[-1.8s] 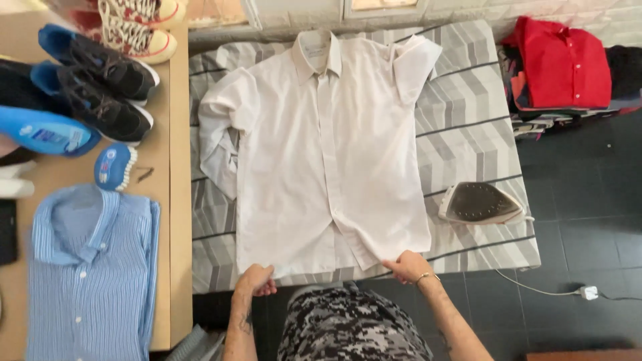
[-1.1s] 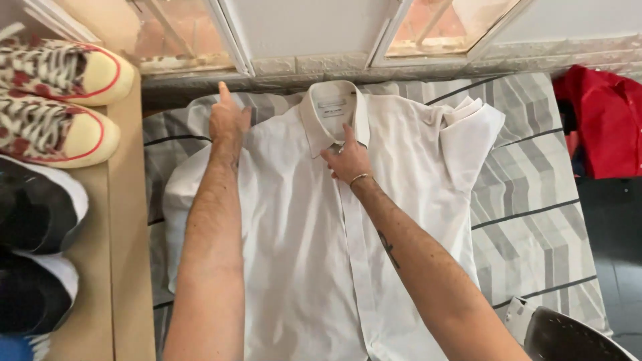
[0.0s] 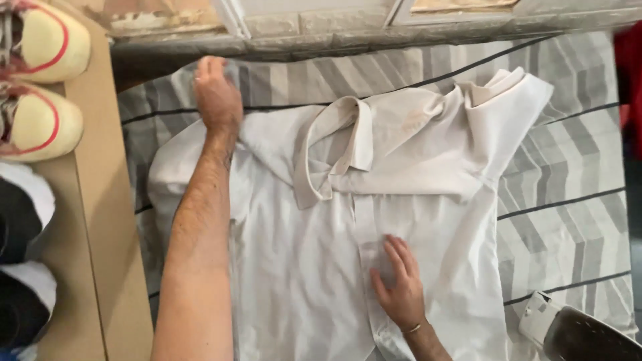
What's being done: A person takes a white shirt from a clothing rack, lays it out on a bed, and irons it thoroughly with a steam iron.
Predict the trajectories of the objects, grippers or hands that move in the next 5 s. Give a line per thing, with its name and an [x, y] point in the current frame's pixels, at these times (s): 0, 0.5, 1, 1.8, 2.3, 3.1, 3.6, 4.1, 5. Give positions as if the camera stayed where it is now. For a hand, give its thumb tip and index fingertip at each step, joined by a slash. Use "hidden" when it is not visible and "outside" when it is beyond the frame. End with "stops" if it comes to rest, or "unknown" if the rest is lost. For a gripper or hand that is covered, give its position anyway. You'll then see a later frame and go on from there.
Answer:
white button-up shirt: [361, 251] [366, 248] [366, 248] [366, 248] [366, 248] [371, 267] [365, 263] [370, 260] [367, 267]
left hand: [222, 80]/[227, 68] [168, 77]/[165, 88] [192, 119]/[182, 116] [323, 73]/[314, 61] [332, 60]/[319, 61] [301, 288]/[283, 269] outside outside outside
right hand: [374, 269]/[385, 245] [381, 284]/[386, 263] [383, 286]/[389, 265] [380, 285]/[386, 261] [384, 285]/[388, 262] [409, 338]/[418, 305] outside outside outside

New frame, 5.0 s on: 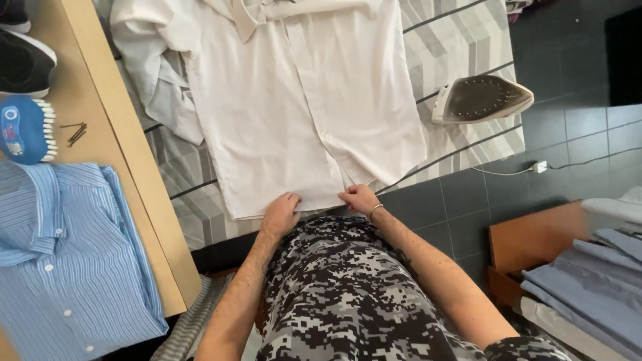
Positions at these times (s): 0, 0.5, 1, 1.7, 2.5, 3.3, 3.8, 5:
left hand: [299, 214]/[300, 201] [255, 224]/[240, 202] [238, 219]/[232, 205] [233, 220]/[229, 216] [165, 120]/[146, 126] [331, 178]/[329, 170] [329, 158]/[324, 153] [335, 186]/[325, 177]
right hand: [339, 194]/[344, 200] [343, 195]/[347, 202] [333, 206]/[336, 195] [326, 205]/[322, 196] [338, 213]/[337, 207] [368, 185]/[371, 189] [376, 179]/[379, 182] [397, 157]/[397, 159]

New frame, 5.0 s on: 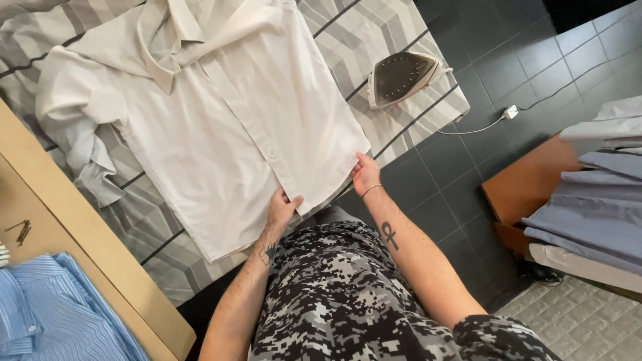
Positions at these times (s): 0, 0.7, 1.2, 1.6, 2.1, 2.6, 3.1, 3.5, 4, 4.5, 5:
white button-up shirt: [233, 108] [235, 109] [232, 106] [235, 106] [235, 108] [240, 110] [240, 110] [240, 110] [247, 112] [233, 94] [240, 88]
left hand: [303, 197]/[292, 191] [302, 199]/[293, 194] [306, 201]/[297, 198] [307, 202]/[296, 198] [304, 204]/[294, 203] [269, 207]/[263, 203] [200, 146]/[199, 146] [141, 60]/[138, 60] [124, 22]/[116, 21] outside [78, 86]/[66, 88]
right hand: [356, 151]/[357, 153] [371, 141]/[378, 139] [379, 139]/[380, 141] [380, 142]/[382, 141] [310, 187]/[301, 164] [315, 202]/[309, 185] [284, 114]/[287, 113] outside outside outside [173, 104]/[154, 79]

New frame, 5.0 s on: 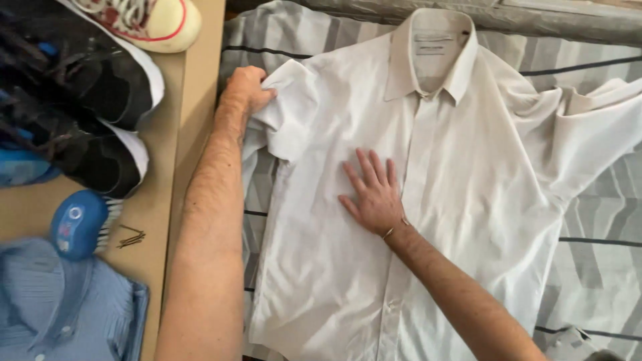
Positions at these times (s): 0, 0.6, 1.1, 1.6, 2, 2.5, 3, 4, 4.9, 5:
white button-up shirt: [411, 206] [413, 207] [412, 206] [408, 209] [408, 211] [406, 206] [400, 220] [400, 220] [419, 212] [423, 213]
left hand: [275, 93]/[264, 85] [269, 63]/[266, 63] [290, 67]/[290, 62] [279, 221]/[257, 210] [280, 248]/[265, 248] [259, 304]/[247, 300] [300, 348]/[293, 331] [495, 266]/[508, 252] [497, 256]/[502, 251] [498, 257]/[504, 252]
right hand: [344, 194]/[349, 161] [333, 204]/[341, 166] [332, 204]/[341, 168] [304, 256]/[307, 220] [292, 348]/[279, 322] outside outside outside outside outside

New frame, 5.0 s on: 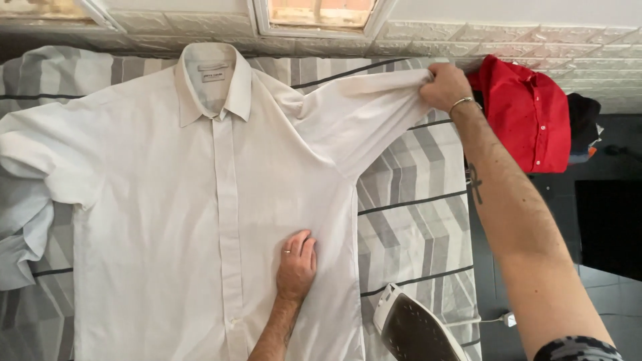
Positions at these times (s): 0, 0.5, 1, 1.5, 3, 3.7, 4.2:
white button-up shirt: [231, 223] [228, 224] [231, 221] [226, 211] [225, 208] [227, 214] [230, 215]
left hand: [310, 245]/[313, 240] [314, 247]/[315, 243] [315, 246]/[316, 242] [295, 195]/[291, 188] [355, 209]/[344, 195] [353, 287]/[361, 273] [363, 321]/[369, 315]
right hand: [431, 91]/[428, 90] [392, 93]/[399, 76] [360, 79]/[357, 83] [332, 81]/[333, 84] [366, 168]/[365, 168] [403, 166]/[385, 161] [354, 208]/[344, 191]

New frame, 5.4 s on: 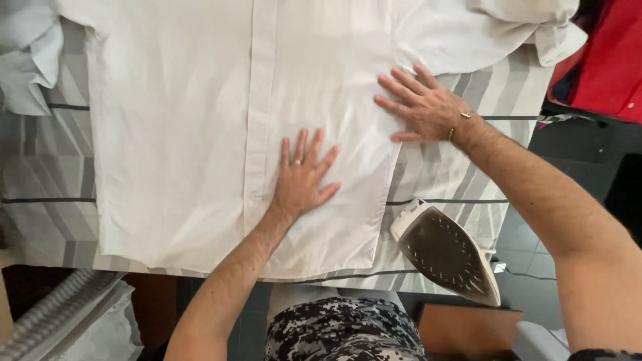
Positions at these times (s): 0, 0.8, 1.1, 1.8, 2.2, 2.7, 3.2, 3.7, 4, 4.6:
orange and white steam iron: [445, 251] [446, 242] [442, 246] [311, 223] [307, 242] [306, 259] [309, 264] [321, 249] [345, 218] [361, 237]
left hand: [339, 185]/[339, 146] [335, 273]/[347, 262] [290, 287]/[298, 267] [254, 280]/[259, 260] [251, 281]/[252, 261] [232, 257]/[237, 244] [231, 253]/[237, 243] [231, 254]/[237, 247] stops
right hand: [391, 141]/[373, 97] [434, 278]/[454, 246] [438, 260]/[451, 251] [308, 220]/[322, 187] [302, 249]/[298, 212] [304, 266]/[301, 236] [304, 275]/[298, 243] [325, 257]/[328, 226] [341, 213]/[362, 189] [362, 233]/[388, 209]

